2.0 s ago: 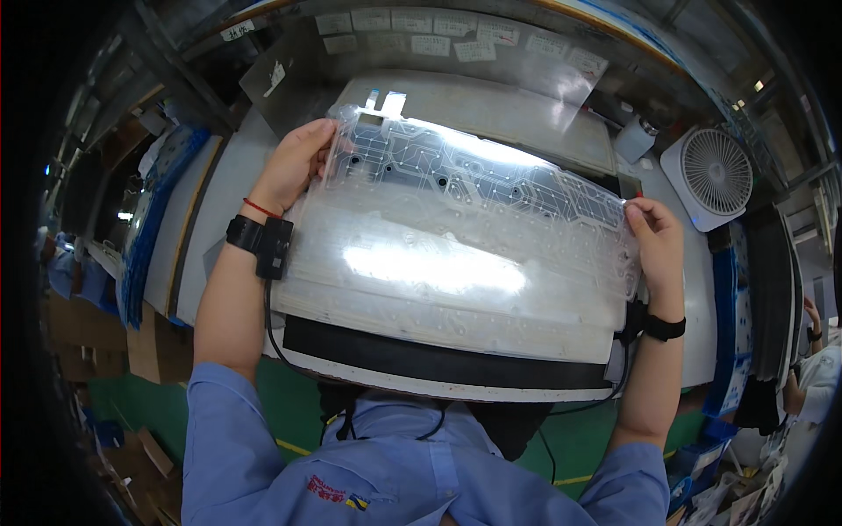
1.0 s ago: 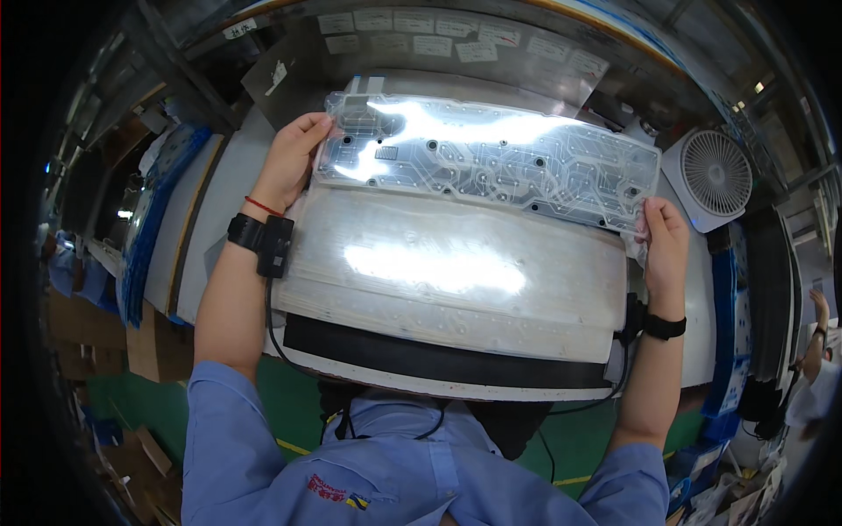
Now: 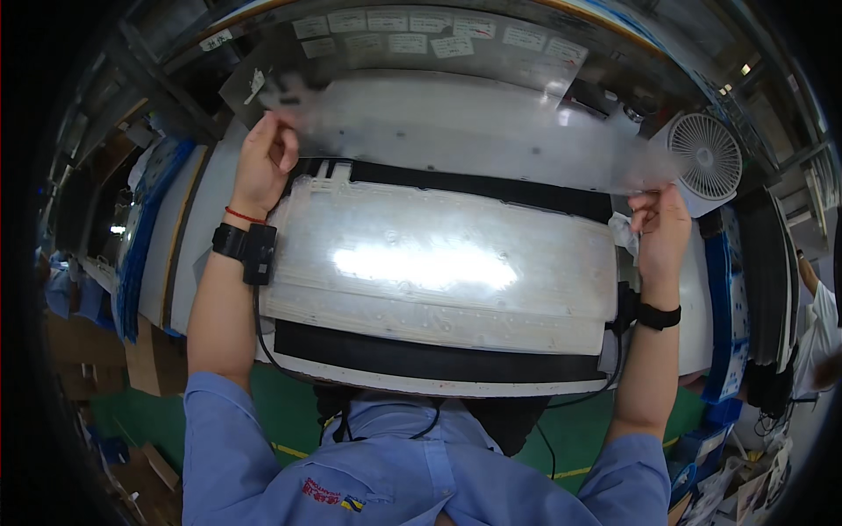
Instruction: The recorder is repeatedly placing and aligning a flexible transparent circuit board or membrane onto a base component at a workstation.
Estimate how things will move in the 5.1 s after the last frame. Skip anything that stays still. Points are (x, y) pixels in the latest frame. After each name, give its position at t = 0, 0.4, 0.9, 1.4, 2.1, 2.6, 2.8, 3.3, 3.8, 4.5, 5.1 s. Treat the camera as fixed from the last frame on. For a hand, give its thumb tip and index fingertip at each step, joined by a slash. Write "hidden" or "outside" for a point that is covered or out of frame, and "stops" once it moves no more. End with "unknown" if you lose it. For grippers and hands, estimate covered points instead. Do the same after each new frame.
transparent circuit membrane: (474, 131) (469, 158) (459, 107) (459, 107) (459, 107) hidden hidden hidden hidden hidden hidden
transparent circuit membrane: (445, 249) (445, 249) (445, 249) (444, 251) (457, 205) (463, 152) (462, 150) (458, 136) (473, 153) (457, 106) (457, 106)
left hand: (276, 121)/(293, 118) (309, 129)/(319, 124) (292, 116)/(306, 108) (293, 117)/(309, 111) (304, 123)/(325, 130) (304, 123)/(314, 124) (299, 124)/(310, 127) (274, 116)/(288, 116) (312, 128)/(320, 126) (293, 119)/(308, 114) (292, 121)/(307, 117)
right hand: (661, 188)/(647, 181) (640, 186)/(644, 166) (642, 186)/(638, 169) (589, 232)/(586, 218) (620, 198)/(615, 190) (635, 187)/(625, 187) (636, 186)/(626, 187) (659, 183)/(644, 181) (643, 188)/(648, 167) (624, 194)/(621, 175) (604, 211)/(600, 198)

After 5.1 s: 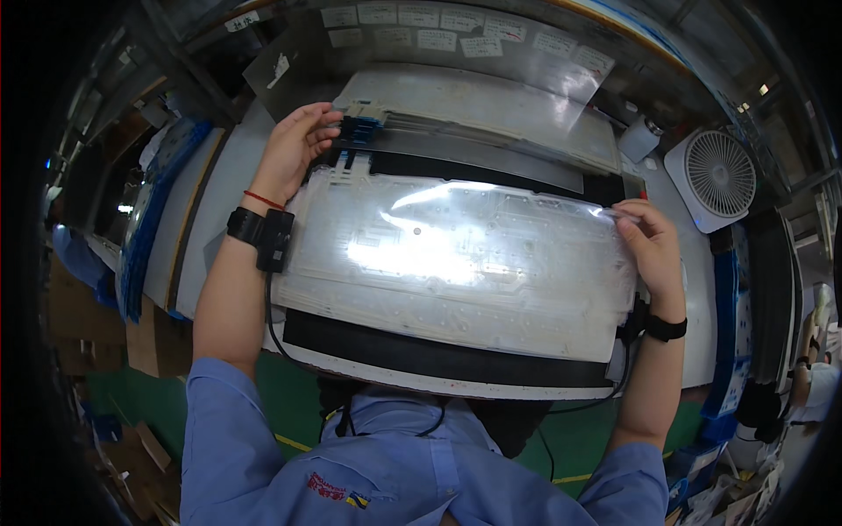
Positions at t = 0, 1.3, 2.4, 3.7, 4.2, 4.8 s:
transparent circuit membrane: (463, 247) (485, 156) (498, 159) (485, 103) (485, 103) hidden
transparent circuit membrane: hidden (460, 254) (460, 254) (483, 203) (487, 188) (491, 154)
left hand: (316, 109)/(331, 106) (325, 113)/(338, 116) (338, 122)/(346, 119) (336, 118)/(351, 128) (343, 125)/(352, 128) (329, 113)/(339, 117)
right hand: (622, 221)/(619, 208) (652, 201)/(641, 203) (660, 201)/(661, 180) (646, 203)/(640, 202) (655, 200)/(647, 196) (653, 200)/(643, 202)

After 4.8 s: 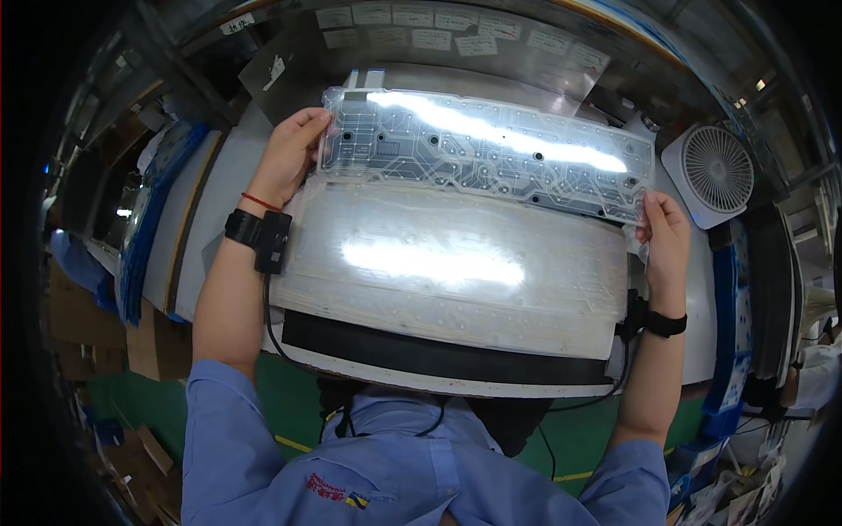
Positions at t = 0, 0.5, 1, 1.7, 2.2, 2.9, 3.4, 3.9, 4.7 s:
transparent circuit membrane: (487, 153) (492, 135) (491, 157) (460, 105) (461, 107) (486, 178) (478, 104) stops
transparent circuit membrane: (455, 250) (455, 250) (455, 250) (455, 250) (455, 250) (455, 250) (455, 250) (459, 249) (465, 209)
left hand: (324, 114)/(334, 118) (312, 109)/(324, 116) (327, 117)/(338, 110) (314, 111)/(320, 106) (314, 110)/(319, 108) (332, 122)/(342, 120) (311, 110)/(326, 104) (311, 110)/(327, 107) (321, 112)/(340, 117)
right hand: (650, 195)/(640, 198) (661, 195)/(650, 196) (659, 196)/(659, 177) (657, 194)/(650, 178) (643, 195)/(637, 183) (654, 197)/(650, 178) (625, 207)/(619, 194) (615, 223)/(611, 211) (625, 211)/(623, 200)

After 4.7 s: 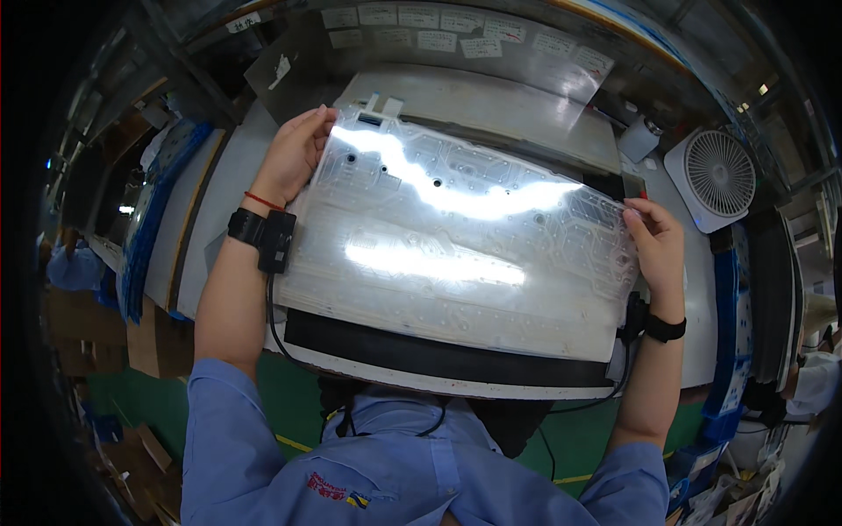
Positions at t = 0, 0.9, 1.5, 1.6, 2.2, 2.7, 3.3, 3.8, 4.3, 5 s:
transparent circuit membrane: (468, 210) (488, 149) (491, 134) (488, 173) (482, 173) (494, 159) (482, 105) (482, 105) (482, 105) hidden
transparent circuit membrane: hidden (457, 254) (457, 254) (457, 254) (457, 254) (457, 254) (457, 254) (465, 253) (485, 195) (492, 148)
left hand: (325, 112)/(344, 118) (324, 114)/(339, 117) (304, 107)/(325, 111) (310, 99)/(332, 104) (327, 116)/(340, 96) (334, 118)/(348, 116) (317, 109)/(331, 103) (317, 110)/(332, 108) (334, 120)/(353, 119) (328, 112)/(341, 114)
right hand: (627, 214)/(625, 204) (652, 200)/(642, 202) (674, 197)/(661, 193) (673, 198)/(663, 190) (650, 208)/(652, 185) (659, 203)/(661, 182) (608, 233)/(606, 211) (625, 217)/(620, 216) (650, 201)/(642, 201) (662, 199)/(652, 199)

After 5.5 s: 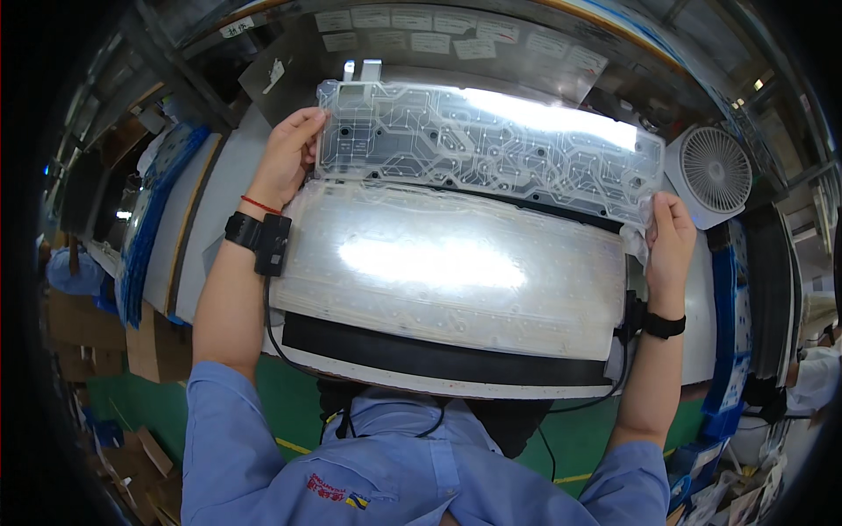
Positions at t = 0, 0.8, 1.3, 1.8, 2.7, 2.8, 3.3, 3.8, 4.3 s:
transparent circuit membrane: (489, 145) (487, 165) (492, 162) (479, 105) (479, 105) (479, 105) hidden hidden hidden
transparent circuit membrane: (454, 252) (454, 252) (454, 252) (454, 252) (469, 204) (473, 194) (480, 161) (483, 153) (485, 155)
left hand: (317, 114)/(330, 117) (324, 120)/(336, 122) (332, 121)/(346, 123) (309, 110)/(324, 106) (325, 117)/(343, 129) (329, 122)/(345, 130) (324, 119)/(336, 120) stops
right hand: (662, 197)/(651, 198) (656, 198)/(655, 180) (660, 199)/(654, 184) (627, 206)/(621, 193) (627, 208)/(624, 197) (629, 207)/(627, 197) (648, 195)/(638, 192) stops

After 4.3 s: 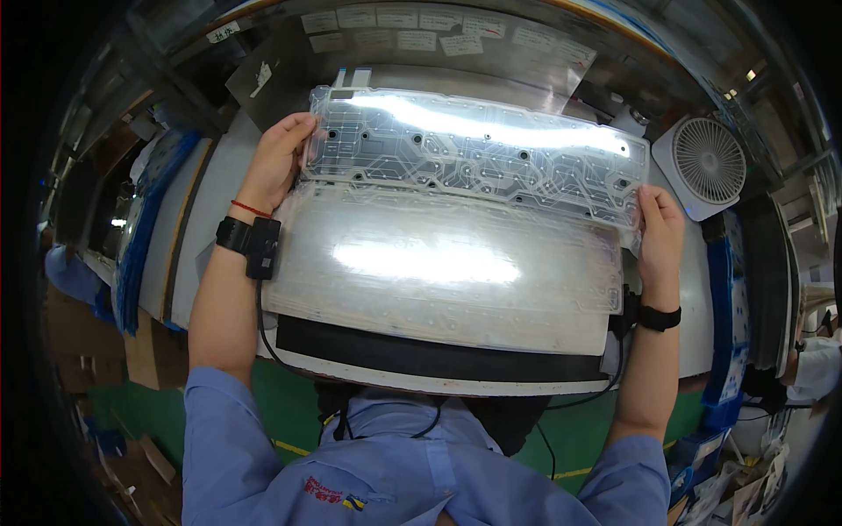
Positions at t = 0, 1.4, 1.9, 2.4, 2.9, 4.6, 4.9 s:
transparent circuit membrane: (474, 151) (467, 104) (467, 104) (467, 104) (467, 104) hidden hidden
transparent circuit membrane: (447, 251) (447, 251) (450, 248) (457, 217) (471, 190) (472, 136) (467, 106)
left hand: (310, 118)/(322, 120) (296, 111)/(310, 104) (296, 111)/(312, 107) (303, 112)/(324, 119) (325, 129)/(336, 132) (304, 118)/(317, 113) (295, 111)/(311, 106)
right hand: (645, 189)/(634, 189) (646, 189)/(642, 173) (598, 223)/(595, 211) (621, 200)/(617, 194) (629, 195)/(624, 189) (647, 191)/(651, 167) (636, 192)/(631, 174)

